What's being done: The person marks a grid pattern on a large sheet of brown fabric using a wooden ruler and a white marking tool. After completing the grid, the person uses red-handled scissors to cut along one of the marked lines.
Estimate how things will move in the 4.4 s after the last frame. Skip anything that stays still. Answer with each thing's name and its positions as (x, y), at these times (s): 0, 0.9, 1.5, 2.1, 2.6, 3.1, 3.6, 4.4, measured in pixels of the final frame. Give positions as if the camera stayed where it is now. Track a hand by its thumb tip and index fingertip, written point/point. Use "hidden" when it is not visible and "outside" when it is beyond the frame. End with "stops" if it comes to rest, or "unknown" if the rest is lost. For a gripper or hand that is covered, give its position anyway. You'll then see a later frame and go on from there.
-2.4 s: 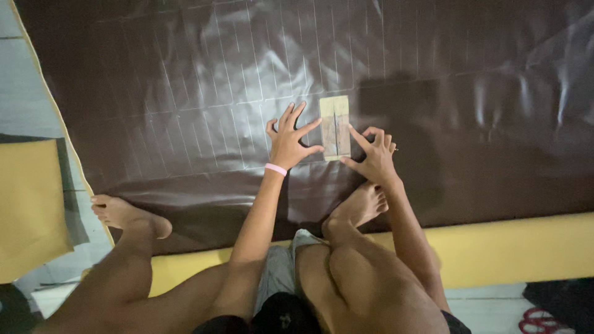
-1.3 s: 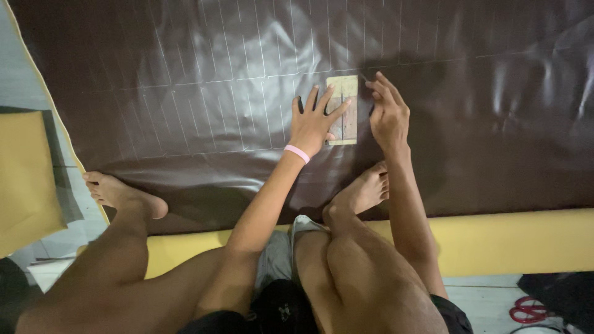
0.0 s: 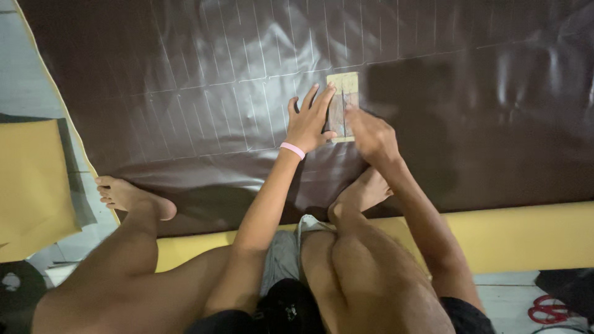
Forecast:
rectangular wooden ruler template: (343, 107) (377, 101) (376, 103) (375, 103) (376, 102) (376, 102) (378, 103) (386, 103)
thin marking pen: hidden (431, 143) (432, 142) (417, 107) (404, 75) (402, 108) (399, 140) (407, 113)
left hand: (335, 139)/(332, 89) (358, 129)/(358, 92) (359, 132)/(360, 95) (361, 139)/(360, 99) (362, 131)/(382, 92) (363, 137)/(381, 94) (363, 136)/(384, 94) (374, 140)/(380, 91)
right hand: (356, 124)/(349, 117) (375, 137)/(394, 108) (374, 139)/(392, 109) (381, 134)/(400, 108) (417, 88)/(412, 78) (399, 141)/(395, 125) (417, 150)/(406, 140) (437, 122)/(424, 117)

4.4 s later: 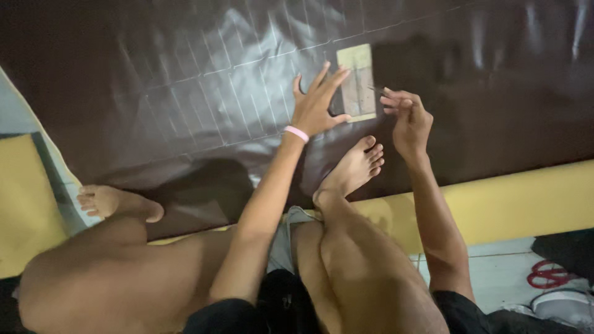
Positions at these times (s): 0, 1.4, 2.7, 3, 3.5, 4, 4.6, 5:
rectangular wooden ruler template: (356, 83) (382, 74) (381, 74) (380, 71) (422, 63) (415, 67) (420, 71) (415, 83)
thin marking pen: (377, 90) (414, 90) hidden hidden hidden hidden hidden hidden
left hand: (349, 122)/(348, 71) (373, 114)/(376, 68) (369, 115)/(385, 65) (370, 112)/(369, 55) (407, 105)/(413, 50) (324, 86)/(310, 77) (335, 123)/(320, 101) (331, 130)/(317, 108)
right hand: (407, 96)/(395, 93) (438, 96)/(427, 89) (428, 108)/(417, 98) (397, 104)/(390, 93) (459, 93)/(465, 87) (424, 100)/(437, 75) (429, 107)/(443, 84) (450, 94)/(465, 70)

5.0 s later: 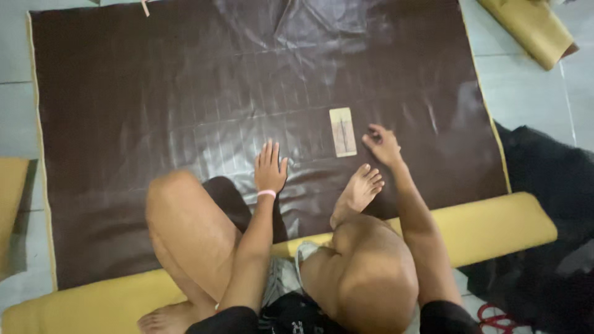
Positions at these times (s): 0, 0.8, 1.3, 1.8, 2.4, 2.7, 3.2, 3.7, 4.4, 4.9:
rectangular wooden ruler template: (343, 132) (342, 118) (344, 118) (344, 118) (345, 118) (345, 116) (346, 116) (345, 117) (337, 118) (366, 111)
thin marking pen: hidden hidden hidden (386, 134) (368, 106) (359, 92) (355, 133) (363, 131) hidden hidden
left hand: (286, 156)/(276, 139) (287, 140)/(278, 125) (307, 128)/(302, 120) (337, 139)/(334, 116) (339, 143)/(337, 115) (340, 143)/(346, 110) (341, 142)/(346, 111) (340, 143)/(345, 111) (332, 131)/(339, 112) (362, 116)/(350, 105)
right hand: (365, 137)/(372, 124) (346, 145)/(355, 119) (348, 145)/(356, 118) (346, 145)/(355, 119) (379, 103)/(373, 101) (372, 100)/(364, 91) (367, 145)/(360, 135) (372, 137)/(366, 132) (390, 126)/(384, 123) (382, 140)/(390, 121)

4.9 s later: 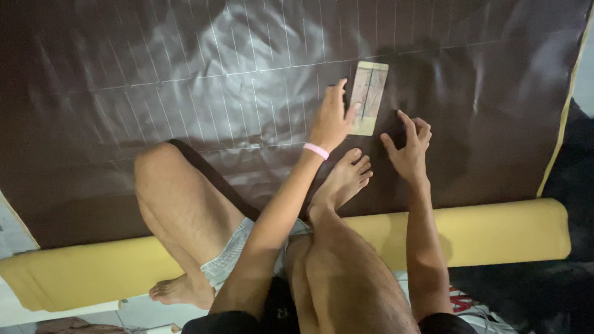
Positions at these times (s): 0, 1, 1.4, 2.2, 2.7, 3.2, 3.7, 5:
rectangular wooden ruler template: (368, 98) (367, 100) (367, 100) (367, 99) (368, 99) (367, 99) (367, 99) (399, 95)
thin marking pen: hidden (426, 136) (425, 136) (408, 100) (396, 75) (383, 140) (391, 128) (420, 118)
left hand: (360, 105)/(346, 83) (349, 130)/(351, 91) (350, 130)/(351, 91) (351, 136)/(351, 93) (352, 131)/(373, 89) (353, 135)/(373, 88) (353, 136)/(373, 87) (387, 131)/(403, 98)
right hand: (384, 138)/(401, 113) (363, 140)/(383, 106) (364, 139)/(384, 106) (372, 135)/(388, 105) (412, 85)/(406, 72) (396, 146)/(390, 137) (408, 138)/(400, 131) (444, 128)/(433, 122)

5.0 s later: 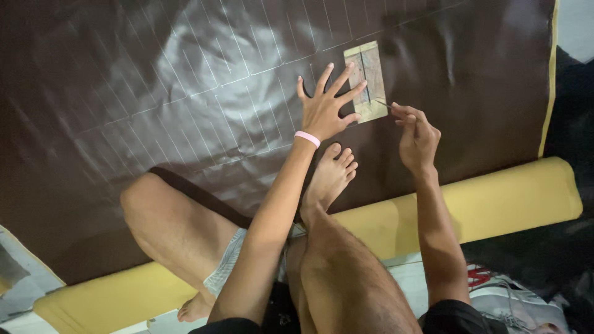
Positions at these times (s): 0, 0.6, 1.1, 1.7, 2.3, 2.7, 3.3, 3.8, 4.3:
rectangular wooden ruler template: (366, 82) (366, 82) (366, 82) (366, 82) (365, 82) (384, 75) (412, 77) stops
thin marking pen: (385, 104) (391, 83) (391, 47) (365, 125) hidden hidden hidden hidden hidden
left hand: (358, 121)/(366, 85) (359, 121)/(367, 85) (359, 121)/(367, 84) (358, 120)/(369, 82) (358, 121)/(354, 67) (376, 116)/(377, 61) (328, 155)/(327, 132) (337, 173)/(333, 148) (386, 121)/(379, 102)
right hand: (411, 111)/(400, 105) (415, 90)/(404, 87) (405, 57)/(398, 50) (384, 135)/(375, 127) (385, 89)/(377, 79) (425, 105)/(414, 95) (400, 212)/(402, 207) (455, 189)/(462, 181) (433, 120)/(448, 81)

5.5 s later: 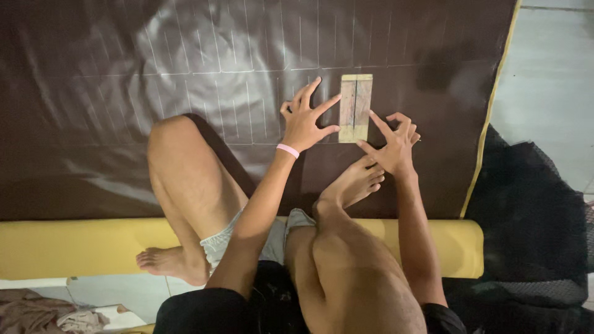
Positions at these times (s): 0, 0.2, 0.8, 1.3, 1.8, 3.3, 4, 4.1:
rectangular wooden ruler template: (355, 109) (354, 109) (355, 110) (356, 110) (357, 109) (388, 110) stops
thin marking pen: (419, 139) (418, 140) (418, 143) (384, 84) (367, 148) (401, 129) (405, 125) (406, 122)
left hand: (338, 134)/(340, 100) (337, 135)/(339, 101) (339, 140)/(342, 100) (339, 134)/(361, 96) (339, 137)/(360, 96) (372, 140)/(379, 89) (370, 141)/(383, 97) (371, 141)/(383, 101)
right hand: (359, 146)/(371, 117) (358, 147)/(371, 117) (369, 138)/(386, 112) (401, 100)/(392, 84) (379, 166)/(370, 155) (420, 139)/(413, 133) (427, 135)/(418, 129) (428, 134)/(418, 128)

